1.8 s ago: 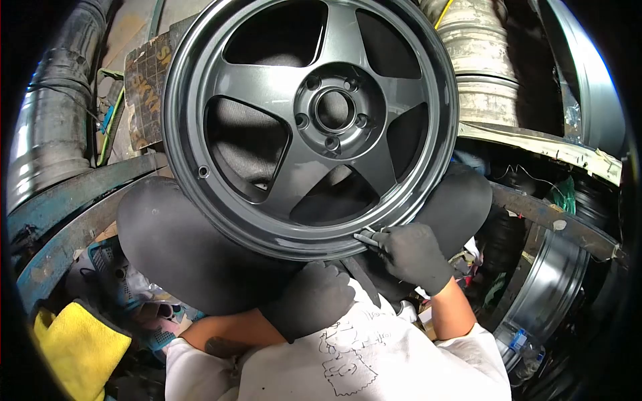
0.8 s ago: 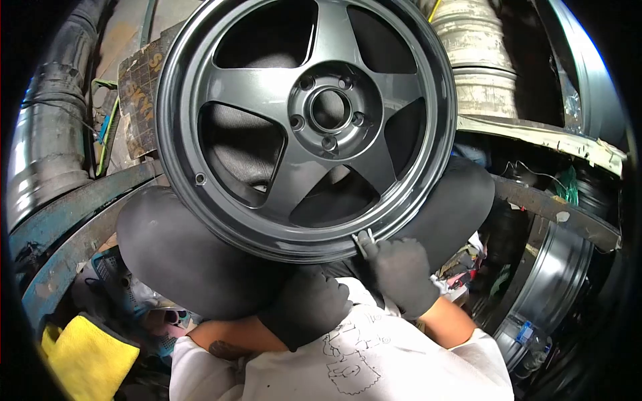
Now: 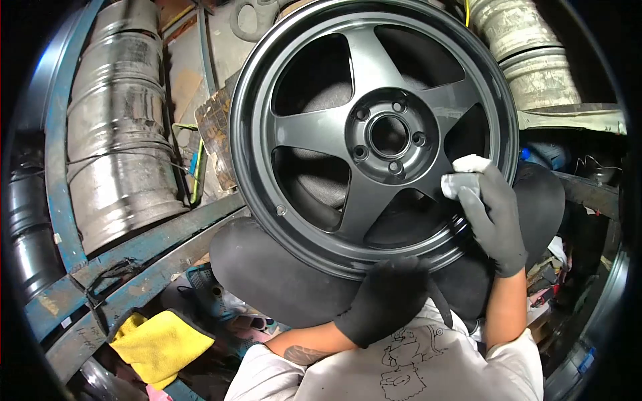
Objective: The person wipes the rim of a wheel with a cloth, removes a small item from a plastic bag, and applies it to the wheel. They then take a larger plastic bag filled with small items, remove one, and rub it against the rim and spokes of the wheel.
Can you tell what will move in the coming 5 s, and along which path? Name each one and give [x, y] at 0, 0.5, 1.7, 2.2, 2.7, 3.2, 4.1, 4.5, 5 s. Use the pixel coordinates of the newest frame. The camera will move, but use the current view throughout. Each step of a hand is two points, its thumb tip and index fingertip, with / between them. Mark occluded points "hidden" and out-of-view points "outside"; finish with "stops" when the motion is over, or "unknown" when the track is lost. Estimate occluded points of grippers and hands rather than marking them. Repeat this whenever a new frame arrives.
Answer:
small folded grey and yellow sandpaper: [460, 185] [450, 207] [444, 221] [448, 225] [452, 234] [430, 246] [393, 261] [405, 263] [396, 266]
left hand: [420, 289]/[420, 275] [385, 287]/[378, 260] [412, 289]/[412, 263] [408, 290]/[409, 263] [375, 197]/[354, 194] [314, 115]/[306, 95] [328, 121]/[320, 99] [331, 134]/[322, 108] [332, 129]/[323, 102]
right hand: [465, 193]/[454, 179] [454, 216]/[449, 205] [442, 231]/[446, 219] [448, 243]/[438, 232] [457, 246]/[438, 237] [432, 262]/[443, 250] [394, 272]/[398, 268] [408, 270]/[421, 273] [397, 270]/[411, 272]

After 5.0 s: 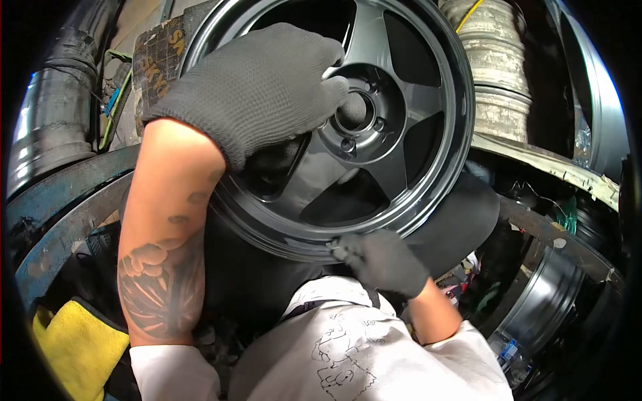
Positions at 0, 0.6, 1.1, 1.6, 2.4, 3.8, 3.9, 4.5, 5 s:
small folded grey and yellow sandpaper: [336, 247] [324, 249] [353, 242] [339, 240] [333, 242] [339, 251] [365, 246] [384, 240] [402, 235]
left hand: [334, 81]/[325, 51] [336, 83]/[331, 59] [324, 100]/[332, 68] [332, 98]/[333, 71] [335, 98]/[327, 77] [330, 116]/[327, 93] [330, 117]/[327, 92] [333, 116]/[329, 101] [332, 180]/[324, 170]
right hand: [338, 251]/[350, 254] [337, 257]/[340, 257] [358, 255]/[365, 243] [343, 257]/[342, 248] [337, 253]/[334, 243] [343, 259]/[345, 249] [369, 254]/[370, 248] [346, 271]/[330, 238] [377, 239]/[399, 202]

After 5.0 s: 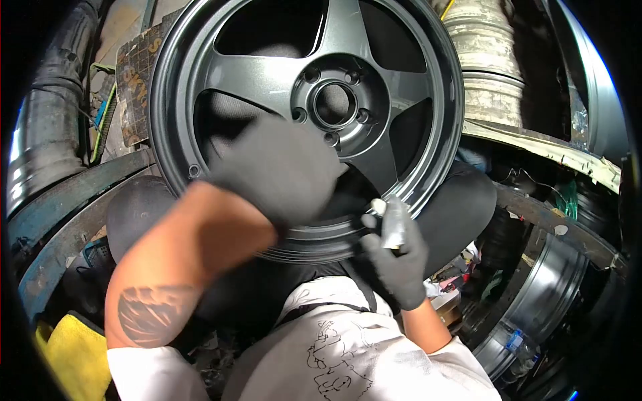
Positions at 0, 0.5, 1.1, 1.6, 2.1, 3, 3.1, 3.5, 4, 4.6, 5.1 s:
small folded grey and yellow sandpaper: [392, 231] [393, 223] [361, 242] [343, 242] [335, 243] [344, 243] [344, 248] [310, 275] [388, 243] [343, 249] [333, 255]
left hand: [311, 179]/[303, 169] [309, 269]/[303, 269] [299, 263]/[292, 263] [296, 162]/[300, 161] [310, 144]/[295, 138] [298, 150]/[307, 133] [300, 142]/[306, 127] [310, 153]/[320, 127] [300, 146]/[303, 125] [318, 141]/[318, 121] [312, 144]/[321, 120]
right hand: [366, 236]/[388, 197] [381, 230]/[374, 217] [355, 255]/[352, 236] [355, 252]/[352, 245] [352, 256]/[342, 245] [352, 259]/[340, 246] [360, 258]/[348, 248] [313, 280]/[289, 260] [377, 254]/[371, 237] [360, 259]/[342, 240] [350, 268]/[342, 244]

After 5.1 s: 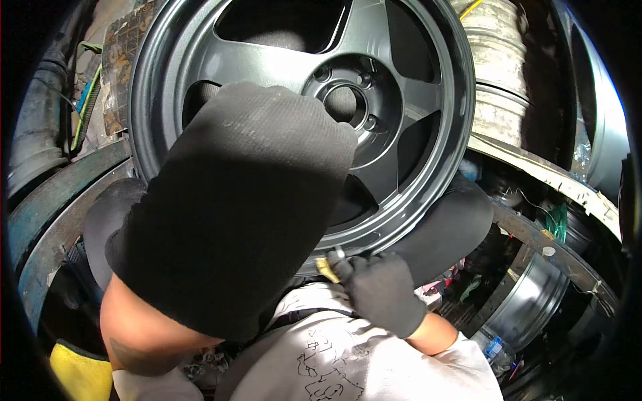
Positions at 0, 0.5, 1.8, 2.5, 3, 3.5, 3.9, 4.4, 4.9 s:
small folded grey and yellow sandpaper: [329, 268] [315, 267] [348, 309] hidden hidden hidden hidden hidden hidden
clear plastic bag of sandpaper pieces: hidden hidden [147, 324] [147, 324] [147, 307] outside hidden outside [438, 384]
left hand: [331, 166]/[346, 140] [310, 160]/[320, 130] [333, 328]/[317, 293] [125, 277]/[110, 283] [162, 309]/[151, 306] [150, 355]/[147, 354] outside [419, 365]/[437, 352] [325, 316]/[314, 273]
right hand: [345, 281]/[338, 256] [328, 283]/[320, 262] [345, 316]/[337, 292] [299, 311]/[293, 297] [301, 309]/[295, 297] [321, 368]/[293, 382] [315, 372]/[277, 384] [376, 343]/[360, 322] [392, 295]/[364, 273]

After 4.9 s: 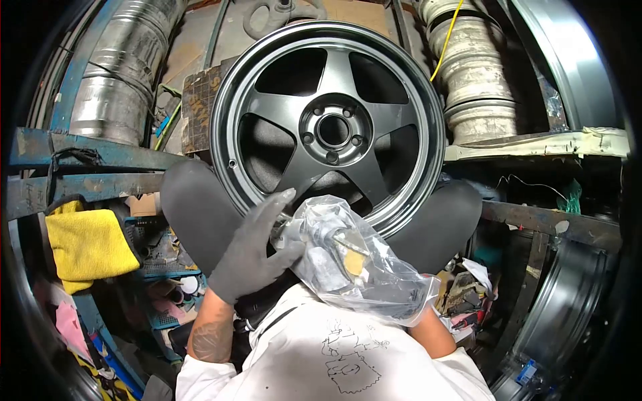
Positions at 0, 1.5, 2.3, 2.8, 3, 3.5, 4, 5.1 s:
clear plastic bag of sandpaper pieces: [351, 261] [355, 254] [361, 260] [360, 260] [362, 258] [364, 258] [369, 256] [374, 258]
left hand: [298, 246]/[287, 195] [318, 251]/[312, 216] [322, 274]/[325, 214] [314, 271]/[323, 214] [310, 268]/[323, 212] [331, 272]/[324, 215] [318, 261]/[322, 219] [315, 245]/[314, 218]
right hand: [366, 254]/[344, 237] [427, 265]/[407, 247] [437, 268]/[415, 257] [427, 255]/[403, 243] [429, 259]/[405, 247] [426, 259]/[400, 248] [419, 255]/[391, 244] [407, 292]/[411, 270]

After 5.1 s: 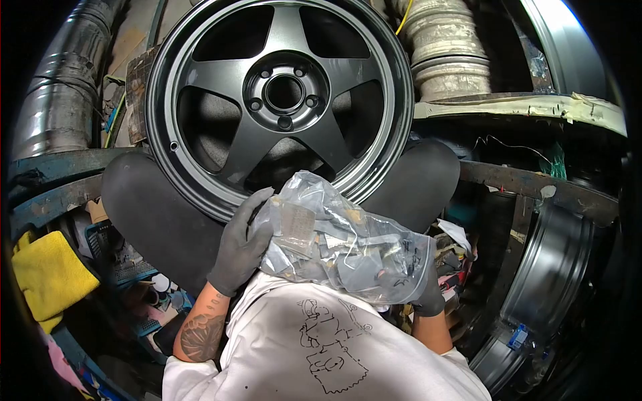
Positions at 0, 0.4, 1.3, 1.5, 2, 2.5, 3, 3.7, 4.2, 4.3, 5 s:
clear plastic bag of sandpaper pieces: [341, 244] [341, 245] [332, 246] [332, 248] [338, 252] [342, 248] [341, 247] [346, 253] [349, 257] stops
left hand: [273, 226]/[269, 194] [274, 229]/[269, 195] [273, 217]/[277, 217] [277, 218]/[278, 215] [292, 235]/[289, 227] [282, 215]/[281, 217] [274, 213]/[276, 215] [285, 220]/[290, 215] [315, 227]/[312, 201] [309, 232]/[309, 208] [280, 214]/[299, 221]
right hand: [385, 268]/[387, 242] [403, 265]/[381, 248] [380, 260]/[357, 239] [363, 260]/[341, 239] [334, 249]/[316, 227] [378, 250]/[357, 227] [369, 267]/[351, 242] [354, 267]/[336, 239] [352, 278]/[333, 249] [346, 278]/[329, 248] [361, 277]/[344, 248]

